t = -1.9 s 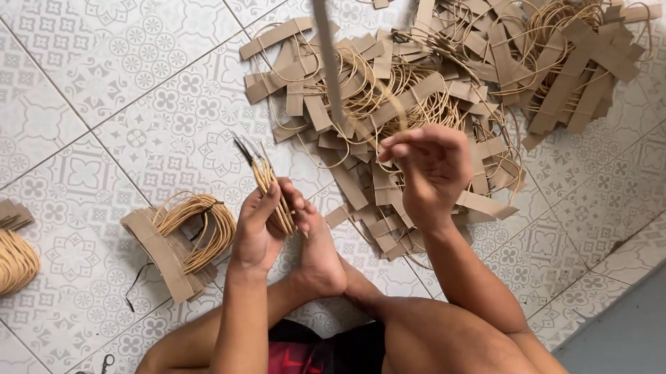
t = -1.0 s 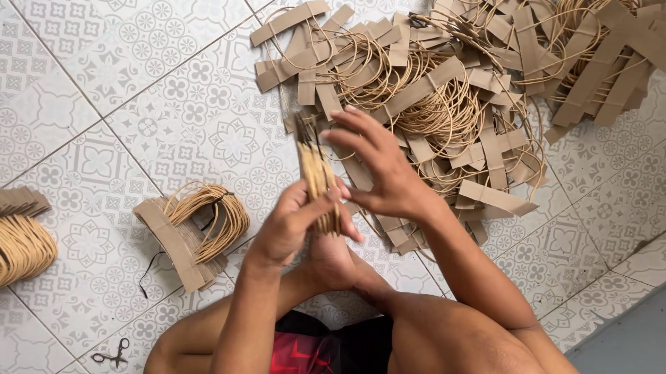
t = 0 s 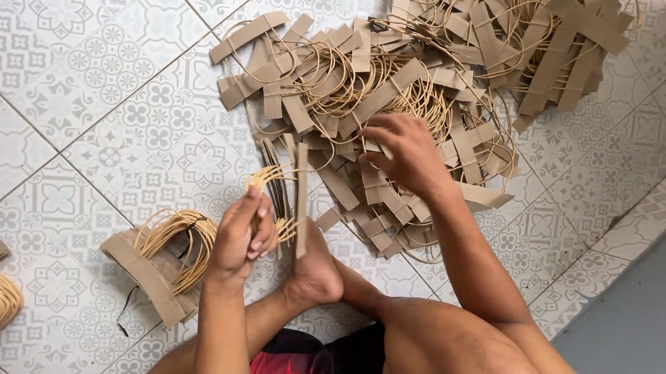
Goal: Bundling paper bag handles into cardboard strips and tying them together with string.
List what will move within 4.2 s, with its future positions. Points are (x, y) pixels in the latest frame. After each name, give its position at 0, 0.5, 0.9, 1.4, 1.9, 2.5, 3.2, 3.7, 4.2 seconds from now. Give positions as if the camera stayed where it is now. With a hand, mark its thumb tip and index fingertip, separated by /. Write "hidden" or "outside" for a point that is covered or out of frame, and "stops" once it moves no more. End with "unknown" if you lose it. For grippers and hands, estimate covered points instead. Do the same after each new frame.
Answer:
bundle of paper bag handles: (275, 197) (254, 188) (267, 183) (285, 199) (289, 210) (257, 194) (246, 188) (233, 189) (251, 194)
paper handle with cardboard strip: (384, 97) (384, 80) (313, 143) (314, 188) hidden hidden hidden hidden hidden
paper handle with cardboard strip: (248, 36) (248, 36) (248, 36) (248, 36) (248, 36) (248, 36) (269, 47) (315, 121) (271, 184)
left hand: (248, 189)/(264, 215) (251, 195)/(263, 183) (266, 201)/(291, 190) (296, 207)/(309, 211) (300, 209)/(311, 214) (253, 193)/(279, 195) (252, 196)/(270, 198) (236, 186)/(258, 180) (269, 198)/(278, 193)
right hand: (361, 158)/(358, 132) (404, 111)/(404, 102) (337, 174)/(323, 162) (295, 192)/(292, 185) (285, 183)/(284, 166) (302, 104)/(298, 101) (293, 86)/(294, 86) (307, 157)/(306, 137) (290, 202)/(290, 193)

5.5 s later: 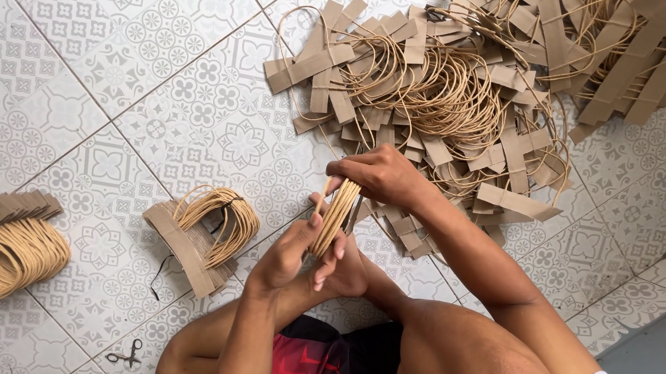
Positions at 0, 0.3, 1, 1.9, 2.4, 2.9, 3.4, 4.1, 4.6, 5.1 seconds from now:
bundle of paper bag handles: (337, 213) (337, 214) (303, 183) (284, 169) (278, 182) (350, 237) (351, 235) (332, 208) (300, 179) (288, 174)
paper handle with cardboard strip: (310, 68) (310, 68) (310, 68) (326, 119) (312, 176) hidden hidden hidden hidden hidden
paper handle with cardboard strip: (317, 38) (317, 38) (317, 38) (317, 38) (317, 38) (317, 38) (317, 38) (317, 38) (317, 38) (303, 24)
paper handle with cardboard strip: (321, 90) (321, 90) (321, 90) (321, 90) (321, 90) (321, 90) (321, 90) (321, 90) (321, 90) (323, 62)
left hand: (311, 212)/(339, 256) (322, 210)/(340, 252) (269, 174)/(287, 204) (253, 159)/(291, 150) (288, 191)/(296, 171) (361, 261)/(373, 265) (339, 240)/(339, 276) (306, 202)/(327, 233) (270, 168)/(295, 197) (253, 166)/(281, 191)
right hand: (338, 178)/(333, 174) (324, 190)/(333, 183) (304, 125)/(312, 114) (345, 140)/(336, 124) (312, 241)/(317, 223) (321, 213)/(317, 189) (340, 196)/(350, 201) (332, 201)/(328, 165) (373, 50)/(386, 36) (376, 34)/(374, 32)

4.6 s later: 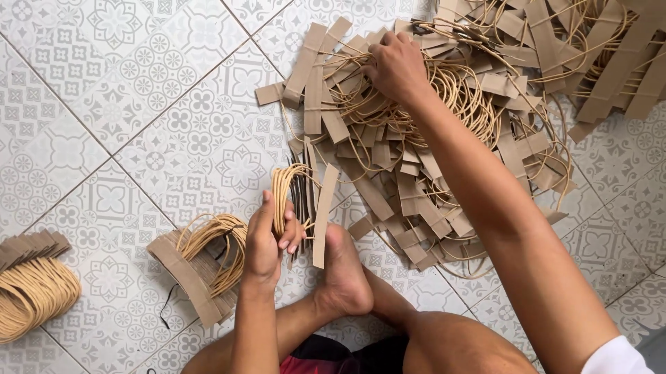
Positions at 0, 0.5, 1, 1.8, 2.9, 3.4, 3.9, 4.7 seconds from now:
bundle of paper bag handles: (295, 203) (282, 198) (274, 211) (308, 201) (298, 204) (299, 210) (274, 215) (305, 202)
paper handle with cardboard strip: (305, 62) (289, 51) (365, 116) hidden hidden hidden hidden hidden
paper handle with cardboard strip: (313, 99) (310, 86) (376, 122) hidden hidden hidden hidden hidden
paper handle with cardboard strip: hidden hidden hidden hidden hidden hidden (394, 105) (331, 186)
left hand: (263, 195)/(291, 220) (247, 194)/(277, 215) (258, 204)/(281, 207) (337, 226)/(335, 208) (289, 226)/(302, 226) (279, 240)/(294, 244) (267, 257)/(284, 242) (326, 236)/(330, 235)
right hand: (363, 66)/(375, 51) (362, 53)/(360, 51) (354, 110)/(339, 79) (327, 231)/(284, 153) (347, 163)/(328, 142) (338, 145)/(329, 132) (410, 84)/(403, 89) (330, 171)/(328, 147)

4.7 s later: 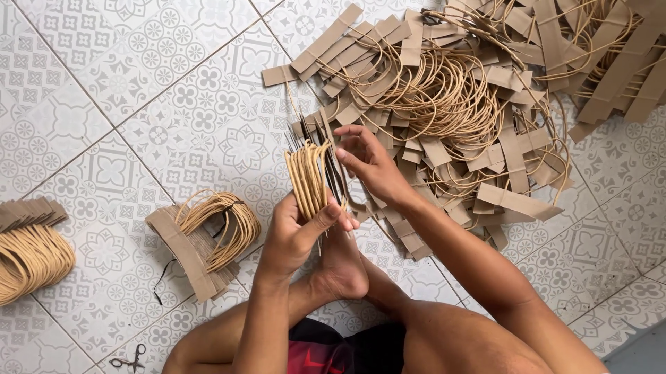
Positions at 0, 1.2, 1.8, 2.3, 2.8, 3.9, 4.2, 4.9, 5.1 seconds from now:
bundle of paper bag handles: (313, 181) (360, 224) (350, 200) (347, 182) (336, 161) (276, 129) (288, 139) (320, 234) (323, 254)
small bunch of paper handles: hidden hidden hidden hidden hidden (363, 26) (386, 50) (361, 238) hidden
left hand: (336, 210)/(339, 211) (354, 229)/(354, 262) (352, 222)/(352, 244) (338, 187)/(345, 223) (318, 163)/(333, 193) (263, 139)/(283, 145) (292, 154)/(304, 148) (333, 255)/(340, 255) (326, 270)/(337, 267)
right hand: (338, 153)/(336, 130) (335, 199)/(355, 190) (327, 175)/(345, 165) (338, 151)/(340, 148) (363, 104)/(365, 90) (416, 10)/outside (396, 83)/(385, 71) (343, 257)/(332, 249) (341, 250)/(317, 210)

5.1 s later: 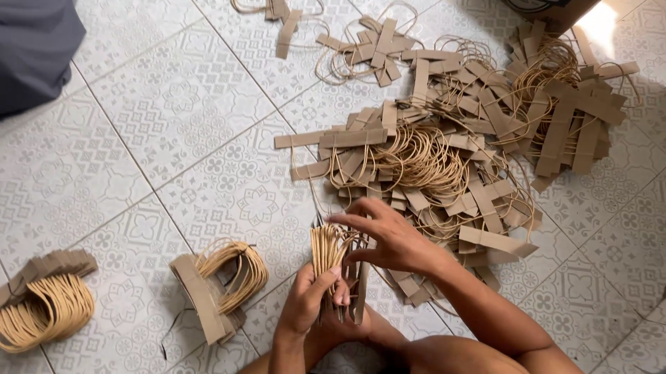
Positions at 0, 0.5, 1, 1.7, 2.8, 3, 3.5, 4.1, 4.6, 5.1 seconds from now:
bundle of paper bag handles: (333, 260) (344, 267) (349, 273) (334, 235) (290, 211) (274, 214) (287, 237) (333, 265) (326, 269) (295, 251)
small bunch of paper handles: (354, 138) (354, 138) (354, 138) (354, 138) (354, 134) (372, 122) (376, 284) hidden hidden hidden
left hand: (336, 272)/(345, 272) (333, 278)/(353, 305) (341, 266)/(349, 304) (335, 247)/(337, 266) (278, 208)/(293, 230) (266, 210)/(281, 228) (296, 239)/(323, 252) (364, 302)/(343, 324) (345, 320)/(346, 295) (323, 303)/(313, 290)
right hand: (347, 258)/(327, 221) (348, 257)/(336, 247) (324, 249)/(331, 238) (351, 250)/(322, 199) (379, 140)/(378, 141) (400, 127)/(401, 129) (366, 240)/(366, 243) (329, 242)/(314, 224) (345, 232)/(323, 224) (324, 236)/(327, 170)

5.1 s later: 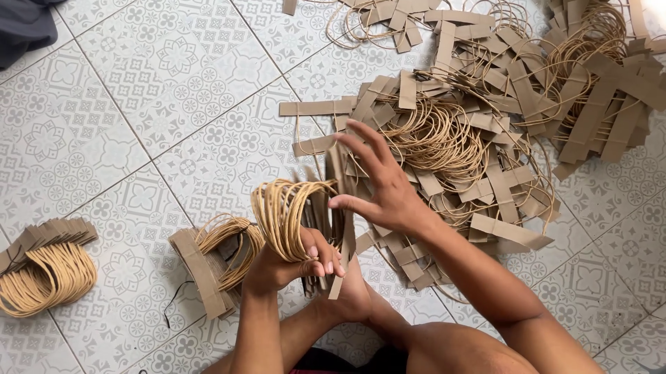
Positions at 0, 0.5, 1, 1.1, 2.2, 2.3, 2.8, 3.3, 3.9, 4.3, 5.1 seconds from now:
bundle of paper bag handles: (297, 218) (328, 231) (330, 238) (333, 241) (341, 251) (338, 251) (340, 258) (348, 229) (354, 211) (354, 217) (361, 213)
left hand: (322, 271)/(313, 258) (325, 260)/(346, 276) (354, 278)/(346, 300) (359, 284)/(355, 302) (384, 303)/(370, 312) (383, 308)/(367, 316) (387, 320)/(366, 325) (351, 312)/(368, 286) (338, 217)/(357, 266) (335, 213)/(354, 253) (347, 208)/(350, 258)
right hand: (326, 205)/(333, 135) (337, 219)/(341, 172) (337, 222)/(339, 159) (335, 218)/(326, 183) (330, 220)/(318, 181) (330, 217)/(320, 176) (326, 226)/(301, 212) (348, 192)/(347, 154) (363, 168)/(372, 139) (356, 168)/(357, 159) (386, 189)/(358, 146)

